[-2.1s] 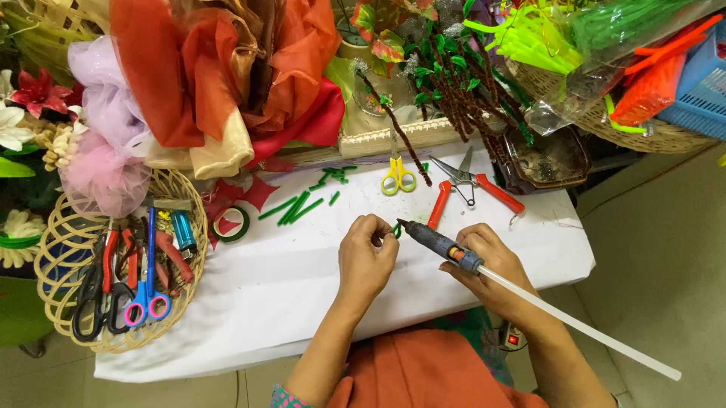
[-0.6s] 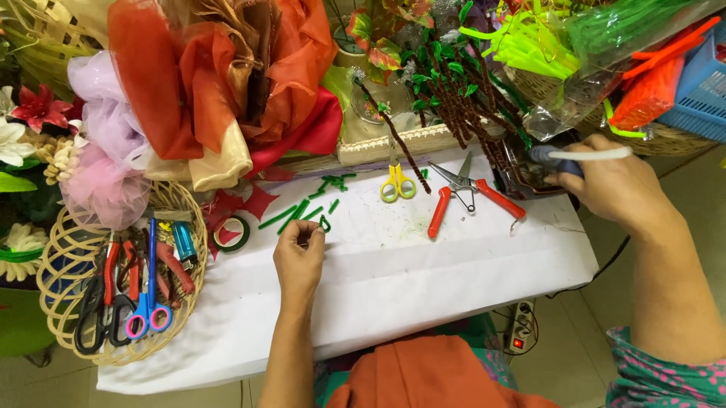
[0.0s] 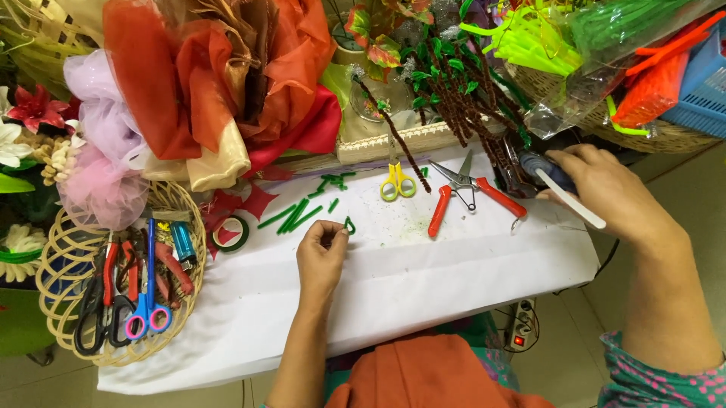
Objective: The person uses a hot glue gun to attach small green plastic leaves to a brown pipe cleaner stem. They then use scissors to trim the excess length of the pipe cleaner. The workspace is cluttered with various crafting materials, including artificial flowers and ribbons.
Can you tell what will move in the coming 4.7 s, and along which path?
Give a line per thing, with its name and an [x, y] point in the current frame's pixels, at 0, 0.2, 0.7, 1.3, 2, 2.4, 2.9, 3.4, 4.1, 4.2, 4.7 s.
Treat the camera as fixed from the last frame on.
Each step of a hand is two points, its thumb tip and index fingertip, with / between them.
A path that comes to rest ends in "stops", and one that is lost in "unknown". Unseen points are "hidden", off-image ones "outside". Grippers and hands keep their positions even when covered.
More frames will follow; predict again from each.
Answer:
small green pipe cleaner leaf: [348, 227] [348, 228] [314, 230] [332, 191] [350, 185] [349, 186] [351, 190] [353, 195] [355, 191] stops
left hand: [344, 233]/[344, 233] [342, 234]/[344, 235] [309, 237]/[310, 236] [324, 193]/[323, 192] [344, 188]/[344, 188] [344, 192]/[344, 192] [346, 196]/[347, 197] [348, 196]/[349, 199] [356, 200]/[355, 192] [361, 204]/[356, 192] [356, 195]/[352, 189]
right hand: [539, 197]/[549, 152] [608, 173]/[601, 159] [366, 243]/[363, 244] [346, 197]/[341, 195] [365, 175]/[362, 177] [358, 179]/[359, 183] [354, 185]/[356, 188] [353, 187]/[353, 189] [357, 182]/[357, 181] [358, 181]/[358, 179] [365, 177]/[365, 171]

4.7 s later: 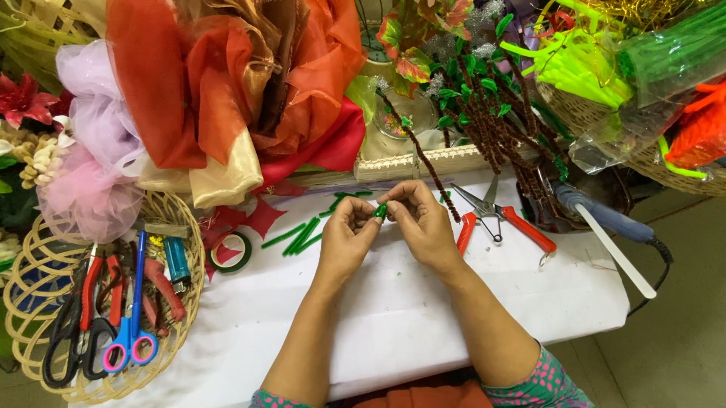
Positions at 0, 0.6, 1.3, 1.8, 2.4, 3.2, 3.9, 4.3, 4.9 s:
left hand: [377, 220]/[374, 213] [376, 222]/[374, 217] [364, 214]/[364, 209] [358, 209]/[358, 200] [380, 212]/[377, 201] [361, 212]/[364, 207] [383, 213]/[382, 195] [382, 212]/[384, 195] [378, 207]/[371, 184]

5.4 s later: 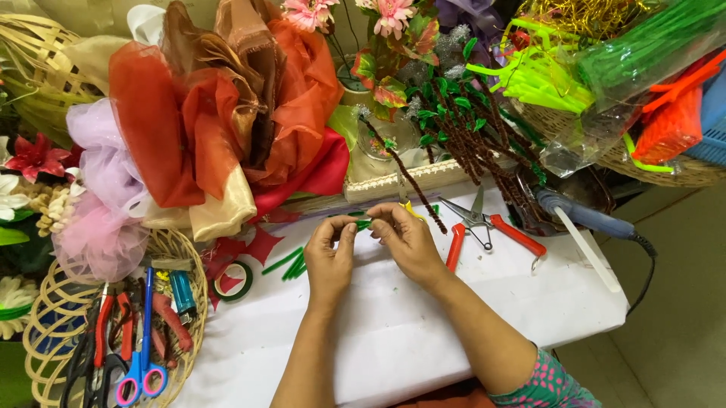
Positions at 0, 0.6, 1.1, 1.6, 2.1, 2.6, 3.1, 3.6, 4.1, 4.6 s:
small green pipe cleaner leaf: [363, 224] [363, 225] [370, 230] [372, 227] [370, 224] [375, 228] [379, 231] [369, 227] [374, 232] [377, 229]
left hand: [353, 224]/[356, 221] [353, 226]/[355, 223] [364, 228]/[366, 224] [375, 231]/[375, 212] [367, 228]/[371, 237] [370, 233]/[372, 241] [373, 234]/[373, 244] [364, 231]/[369, 242] [375, 231]/[379, 243] [375, 232]/[380, 246]
right hand: [373, 220]/[367, 217] [380, 213]/[371, 213] [373, 222]/[379, 231] [378, 217]/[371, 227] [380, 215]/[379, 212] [379, 221]/[380, 226] [380, 221]/[378, 228] [377, 228]/[363, 212] [376, 227]/[369, 222] [379, 224]/[370, 210]

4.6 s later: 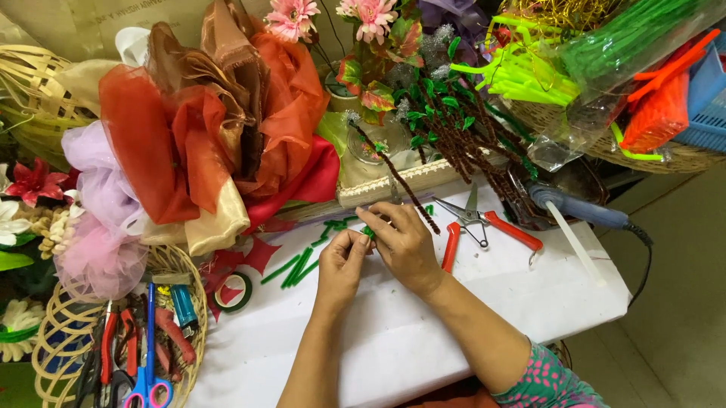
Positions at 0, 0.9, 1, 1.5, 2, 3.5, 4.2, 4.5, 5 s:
small green pipe cleaner leaf: [369, 231] [357, 224] [357, 225] [361, 230] [360, 228] [365, 231] [370, 227] [365, 219] [359, 217]
left hand: [367, 234]/[373, 248] [355, 230]/[361, 241] [355, 233]/[358, 240] [366, 235]/[366, 244] [353, 232]/[363, 245] [361, 236]/[365, 251] [366, 235]/[372, 241] [359, 228]/[366, 236] [357, 229]/[359, 232]
right hand: [370, 226]/[360, 213] [376, 217]/[364, 211] [381, 215]/[369, 209] [365, 226]/[352, 213] [364, 231]/[351, 212] [367, 230]/[357, 225] [371, 223]/[365, 220] [367, 220]/[364, 201] [392, 203]/[382, 191]

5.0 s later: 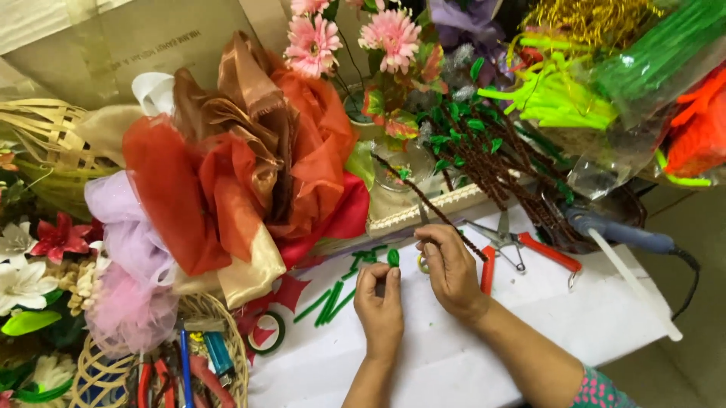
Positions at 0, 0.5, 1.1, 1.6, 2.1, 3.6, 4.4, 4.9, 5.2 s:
small green pipe cleaner leaf: [394, 257] [380, 247] [390, 254] [403, 267] [405, 274] [389, 261] [391, 261] stops
left hand: [393, 270]/[395, 274] [385, 259]/[382, 257] [398, 266]/[392, 267] [407, 272]/[409, 277] [408, 279]/[417, 287] [392, 271]/[395, 272] [395, 273]/[400, 271] [394, 275]/[395, 276] [399, 278]/[398, 276]
right hand: [431, 247]/[419, 233] [425, 258]/[425, 274] [417, 257]/[411, 247] [408, 264]/[397, 253] [409, 265]/[403, 261] [406, 275]/[409, 271] [410, 274]/[411, 281] [422, 262]/[417, 280] [415, 265]/[411, 258]

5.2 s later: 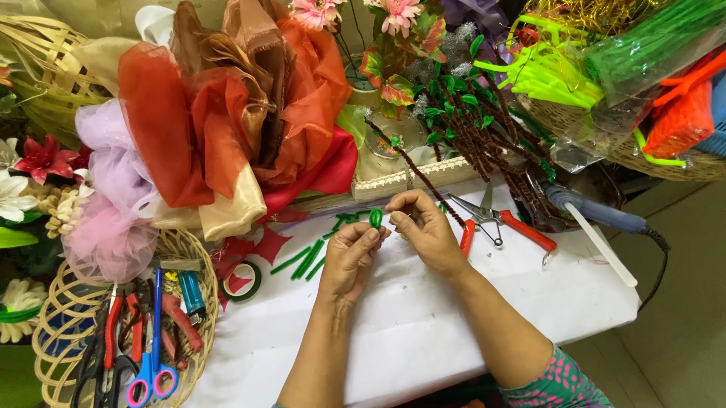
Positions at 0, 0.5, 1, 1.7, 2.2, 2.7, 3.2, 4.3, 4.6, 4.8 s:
small green pipe cleaner leaf: [375, 218] [385, 227] [380, 219] [384, 227] [384, 224] [391, 220] [386, 220] [382, 218] [342, 212] [319, 220]
left hand: [377, 231]/[377, 230] [386, 235]/[386, 237] [378, 229]/[377, 234] [384, 231]/[390, 238] [383, 229]/[390, 238] [388, 228]/[396, 229] [382, 226]/[385, 232] [373, 229]/[377, 232] [341, 228]/[337, 224] [318, 234]/[316, 233]
right hand: [393, 213]/[391, 207] [389, 218]/[378, 217] [394, 213]/[384, 202] [385, 221]/[376, 219] [388, 219]/[380, 215] [396, 211]/[385, 206] [396, 212]/[386, 207] [391, 212]/[389, 210] [388, 214]/[394, 221] [385, 216]/[393, 226]

